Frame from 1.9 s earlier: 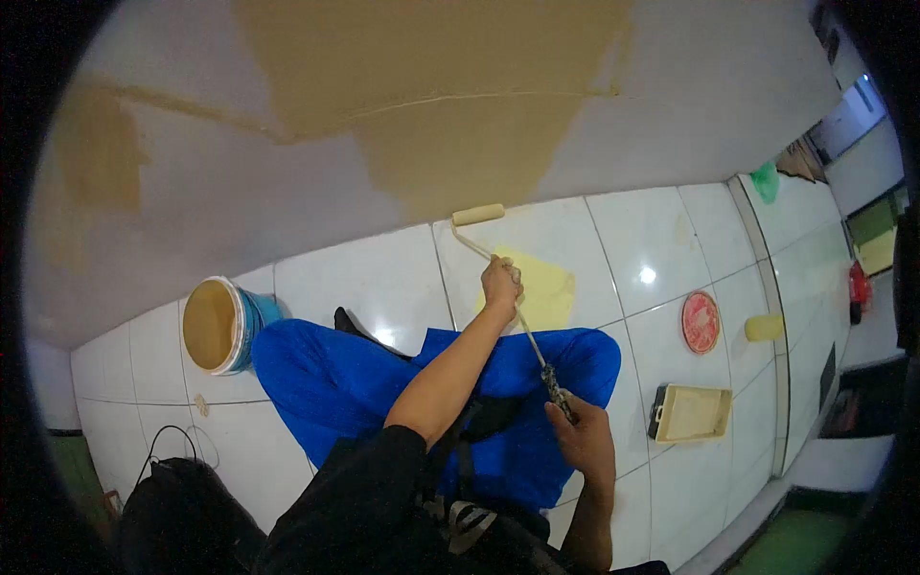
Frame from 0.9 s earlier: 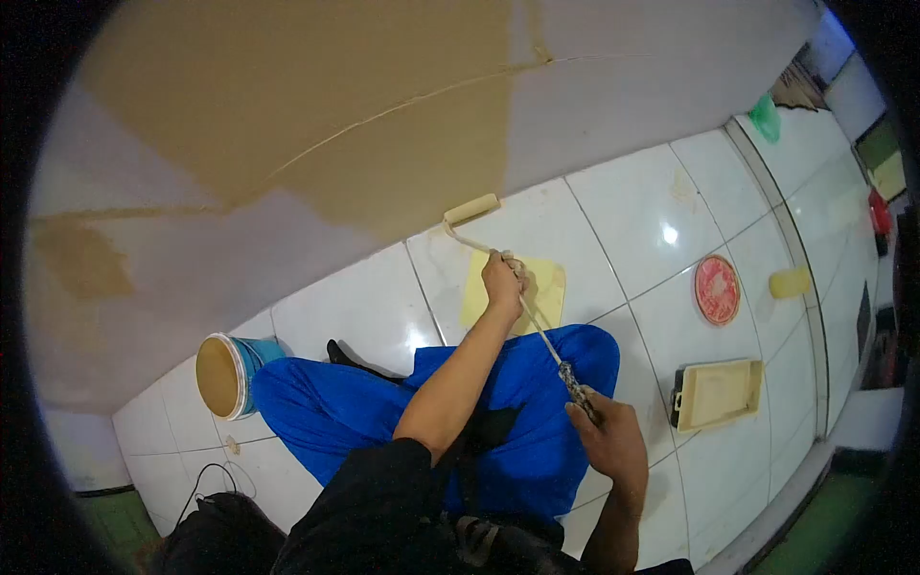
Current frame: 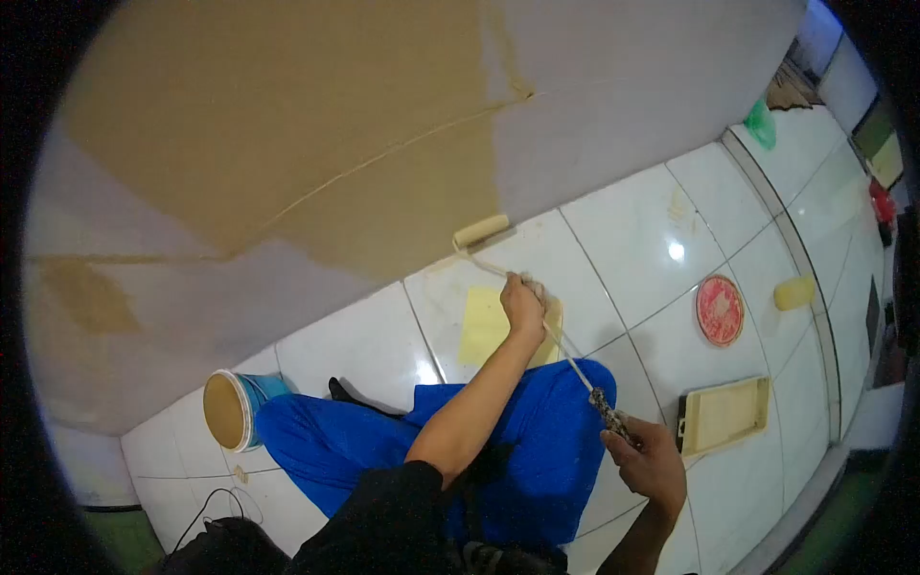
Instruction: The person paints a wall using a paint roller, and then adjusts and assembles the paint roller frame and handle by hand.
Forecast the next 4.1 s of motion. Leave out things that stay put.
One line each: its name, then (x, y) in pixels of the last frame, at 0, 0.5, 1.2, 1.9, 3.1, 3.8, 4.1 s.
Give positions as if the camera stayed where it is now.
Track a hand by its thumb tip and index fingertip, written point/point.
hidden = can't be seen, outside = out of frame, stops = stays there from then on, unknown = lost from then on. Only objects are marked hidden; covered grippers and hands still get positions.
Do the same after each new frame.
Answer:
long-handled paint roller: (543, 319) (571, 296) (462, 362) (324, 389) (227, 367) (219, 363) (266, 342)
left hand: (514, 270)/(534, 279) (531, 233)/(558, 243) (435, 311)/(457, 315) (350, 324)/(356, 329) (277, 288)/(294, 299) (262, 295)/(273, 298) (302, 289)/(311, 292)
right hand: (612, 439)/(616, 425) (663, 467)/(668, 447) (588, 520)/(574, 485) (280, 485)/(288, 492) unknown

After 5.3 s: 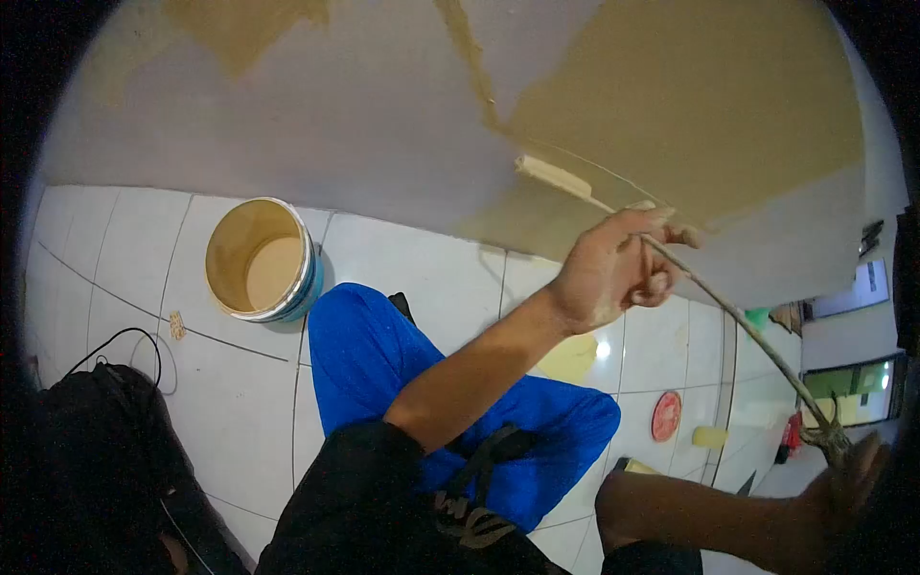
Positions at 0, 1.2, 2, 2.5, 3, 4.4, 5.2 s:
long-handled paint roller: (673, 262) (565, 277) (453, 356) (453, 378) (468, 338) (471, 303) (446, 312)
left hand: (641, 197)/(679, 227) (515, 222)/(529, 231) (471, 263)/(471, 271) (467, 332)/(469, 344) (474, 356)/(483, 369) (475, 349)/(483, 360) (449, 346)/(459, 361)

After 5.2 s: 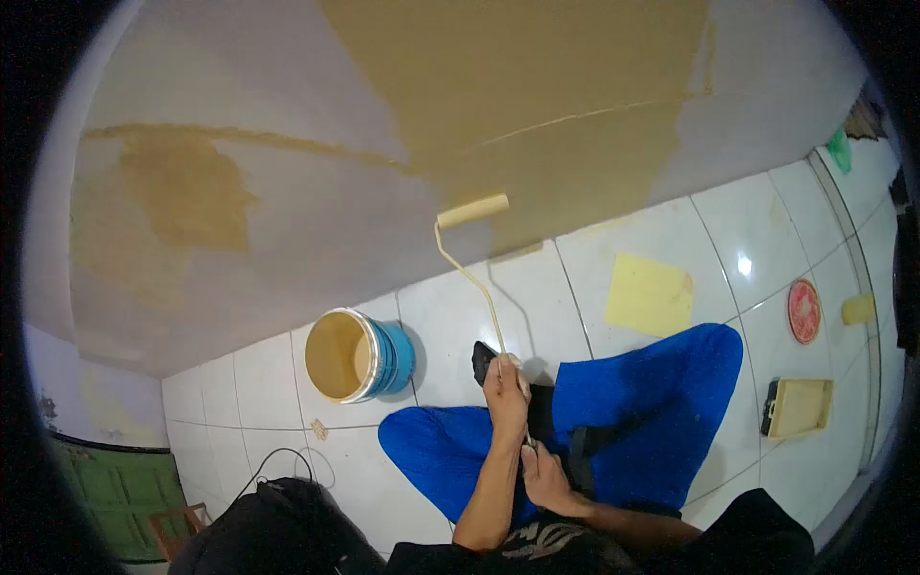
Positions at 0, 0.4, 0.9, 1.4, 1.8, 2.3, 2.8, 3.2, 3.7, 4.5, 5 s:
long-handled paint roller: (497, 328) (500, 316) (505, 324) (510, 357) (511, 354) (520, 367) (542, 363) (536, 367) (531, 366) (519, 366) (508, 362)
left hand: (507, 356)/(523, 365) (510, 347)/(527, 354) (513, 350)/(527, 358) (513, 357)/(523, 366) (517, 360)/(531, 365) (543, 368)/(554, 371) (554, 373)/(564, 375) (543, 371)/(572, 376) (540, 381)/(554, 411) (523, 358)/(535, 384) (514, 359)/(531, 389)
right hand: (529, 450)/(531, 454) (534, 442)/(537, 445) (537, 439)/(535, 449) (535, 439)/(535, 463) (537, 466)/(541, 477) (618, 490)/(611, 458) (586, 477)/(584, 494) (563, 433)/(566, 461) (556, 468)/(558, 491) (537, 433)/(543, 462) (533, 455)/(539, 485)

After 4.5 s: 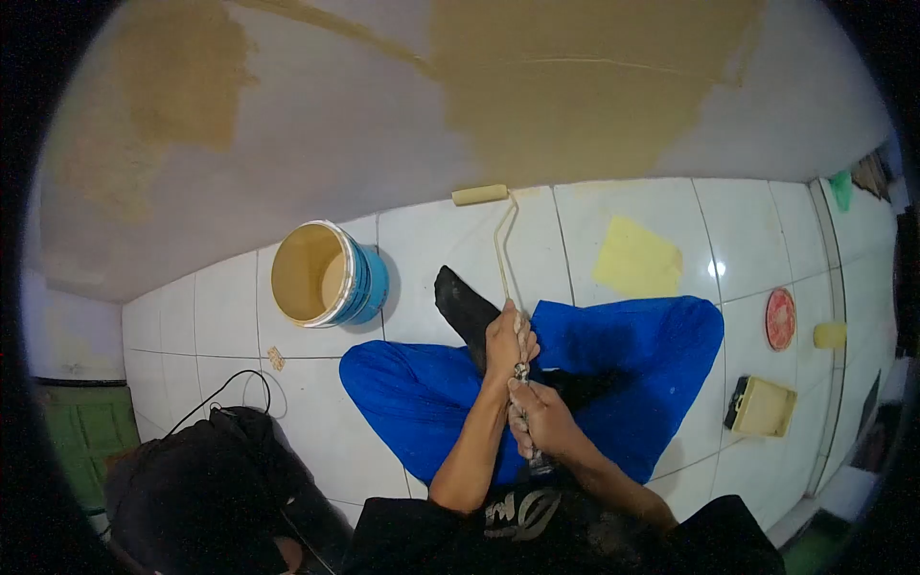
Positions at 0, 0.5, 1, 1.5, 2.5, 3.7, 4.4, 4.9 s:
long-handled paint roller: (507, 302) (504, 290) (498, 293) (498, 298) (488, 303) (561, 304) (544, 290) (538, 288)
left hand: (511, 295)/(520, 325) (507, 290)/(522, 325) (506, 301)/(521, 339) (505, 307)/(527, 353) (499, 285)/(515, 318) (573, 312)/(590, 358) (550, 287)/(560, 325) (543, 283)/(554, 325)
right hand: (520, 377)/(522, 410) (524, 397)/(525, 433) (516, 428)/(516, 452) (523, 455)/(528, 478) (511, 395)/(526, 409) (595, 459)/(570, 466) (557, 412)/(545, 426) (540, 436)/(534, 427)

